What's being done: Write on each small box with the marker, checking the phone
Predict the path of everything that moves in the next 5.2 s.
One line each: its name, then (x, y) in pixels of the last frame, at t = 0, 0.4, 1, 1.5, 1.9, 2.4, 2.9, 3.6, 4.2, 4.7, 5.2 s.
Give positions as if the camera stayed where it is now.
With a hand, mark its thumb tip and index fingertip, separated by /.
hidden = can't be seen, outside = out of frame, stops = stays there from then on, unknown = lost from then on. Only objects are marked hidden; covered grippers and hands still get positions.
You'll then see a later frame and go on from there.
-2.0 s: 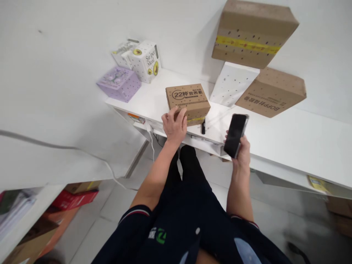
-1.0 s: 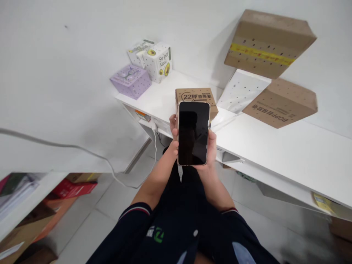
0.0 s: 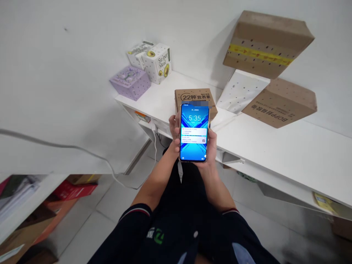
smartphone in a clear case: (194, 133) (237, 132) (246, 136) (248, 141) stops
black marker: (209, 130) (209, 130) (209, 130) (210, 119) (210, 111) (208, 111) (206, 115) (220, 114) (215, 112) (223, 113) (224, 113)
small brown cardboard box with yellow tape: (196, 101) (196, 106) (193, 103) (192, 88) (211, 81) stops
small purple box: (130, 82) (130, 82) (130, 82) (130, 82) (130, 82) (130, 82) (136, 83) (198, 115) (196, 117) (188, 113) (189, 114)
left hand: (194, 129)/(186, 116) (193, 120)/(192, 113) (190, 118)/(187, 108) (187, 98)/(185, 87) (203, 86)/(203, 77) (165, 73)/(155, 69) (143, 86)/(125, 81) (204, 130)/(192, 117) (188, 124)/(186, 123) (185, 124)/(179, 116) (193, 132)/(171, 117)
right hand: (207, 127)/(186, 125) (245, 131)/(234, 127) (240, 138)/(249, 134) (205, 129)/(204, 123) (210, 127)/(206, 123) (211, 127)/(207, 123) (211, 127)/(207, 123) (217, 127)/(213, 121) (210, 129)/(206, 119) (215, 126)/(215, 117) (215, 126)/(216, 118)

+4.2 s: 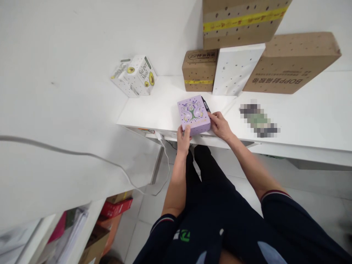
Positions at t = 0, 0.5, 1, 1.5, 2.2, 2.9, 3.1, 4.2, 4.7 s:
black marker: (207, 107) (216, 105) (217, 105) (218, 104) (219, 105) (219, 106) (220, 107) (238, 112) (209, 81)
small purple box: (194, 114) (183, 115) (185, 115) (192, 117) (195, 117) (187, 112) (186, 120) (189, 113) (188, 115)
left hand: (187, 125)/(186, 123) (183, 126)/(174, 120) (195, 131)/(168, 124) (193, 136)/(194, 126) (185, 128)/(180, 126) (193, 130)/(176, 122) (193, 138)/(169, 129) (187, 113)/(172, 101) (181, 111)/(169, 101)
right hand: (212, 121)/(205, 113) (216, 116)/(213, 107) (216, 116)/(215, 107) (217, 116)/(215, 107) (217, 115)/(216, 107) (218, 116)/(214, 110) (216, 116)/(214, 111) (232, 105)/(233, 107) (194, 84)/(195, 90)

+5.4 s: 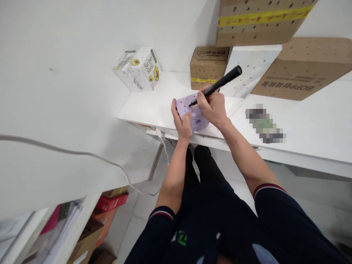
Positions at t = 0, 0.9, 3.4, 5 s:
smartphone in a clear case: (265, 125) (265, 125) (191, 139) (254, 116)
black marker: (217, 86) (233, 104) (218, 117) (218, 117)
small purple box: (192, 113) (195, 112) (206, 104) (197, 111)
left hand: (187, 110)/(174, 98) (187, 110)/(174, 97) (188, 145)/(186, 133) (187, 112)/(175, 97)
right hand: (196, 91)/(197, 100) (226, 100)/(222, 93) (205, 126)/(179, 132) (249, 123)/(258, 113)

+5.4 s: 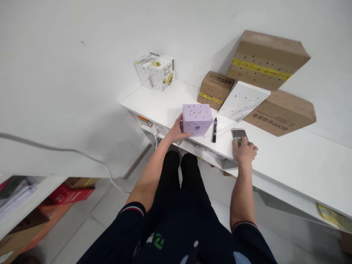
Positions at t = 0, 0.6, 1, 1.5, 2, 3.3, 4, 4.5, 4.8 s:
small purple box: (197, 120) (179, 89) (193, 88) stops
white Super Meal avocado box: (162, 72) (162, 72) (162, 72) (164, 69) (167, 91) (190, 134) (189, 135) (188, 139) (187, 137)
left hand: (191, 136)/(184, 112) (180, 98)/(168, 84) (193, 89)/(187, 80) (171, 77)/(159, 66) (167, 104)/(158, 93) (178, 143)/(167, 125) (171, 141)/(171, 137) (170, 151)/(167, 143) (170, 151)/(165, 144)
right hand: (234, 142)/(242, 138) (209, 138)/(213, 132) (209, 138)/(212, 132) (209, 137)/(212, 132) (210, 138)/(213, 133) (213, 142)/(209, 142) (205, 146)/(205, 149) (203, 155)/(206, 148) (202, 157)/(206, 151)

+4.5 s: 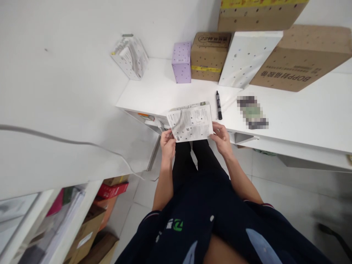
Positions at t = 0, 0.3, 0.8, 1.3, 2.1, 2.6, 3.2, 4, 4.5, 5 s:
black marker: (218, 106) (218, 106) (218, 106) (218, 106) (218, 106) (219, 103) (236, 90) (206, 104) (204, 105) (237, 98)
white Super Meal avocado box: (190, 122) (188, 121) (187, 130) (189, 130) (195, 124) (196, 123) (200, 114) (197, 112) (196, 112) (200, 112)
left hand: (176, 139)/(171, 132) (176, 138)/(170, 134) (155, 127)/(167, 120) (165, 125)/(168, 121) (170, 128)/(175, 126) (180, 130)/(175, 129) (190, 125)/(179, 121) (194, 126)/(189, 117) stops
right hand: (210, 135)/(212, 127) (209, 138)/(212, 130) (210, 142)/(211, 134) (209, 145)/(209, 130) (213, 136)/(214, 124) (218, 111)/(218, 102) (229, 95)/(230, 86) (197, 103)/(199, 105) (194, 104)/(197, 107) (231, 98)/(228, 90)

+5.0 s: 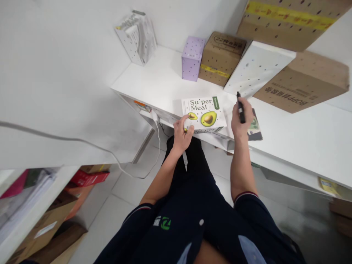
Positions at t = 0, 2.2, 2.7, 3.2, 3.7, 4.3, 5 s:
smartphone in a clear case: (253, 125) (188, 133) (189, 133) (200, 130) (263, 122) (260, 130) (260, 130)
black marker: (240, 108) (223, 108) (223, 108) (223, 108) (223, 108) (223, 108) (232, 105)
white Super Meal avocado box: (202, 114) (204, 116) (205, 113) (206, 110) (202, 115) (199, 108) (214, 91)
left hand: (192, 125)/(189, 117) (215, 148)/(180, 132) unknown
right hand: (235, 107)/(234, 98) (201, 127)/(177, 129) (200, 126)/(178, 126) (213, 122)/(193, 123) (255, 128)/(267, 124) (233, 121)/(238, 116) (226, 120)/(227, 117)

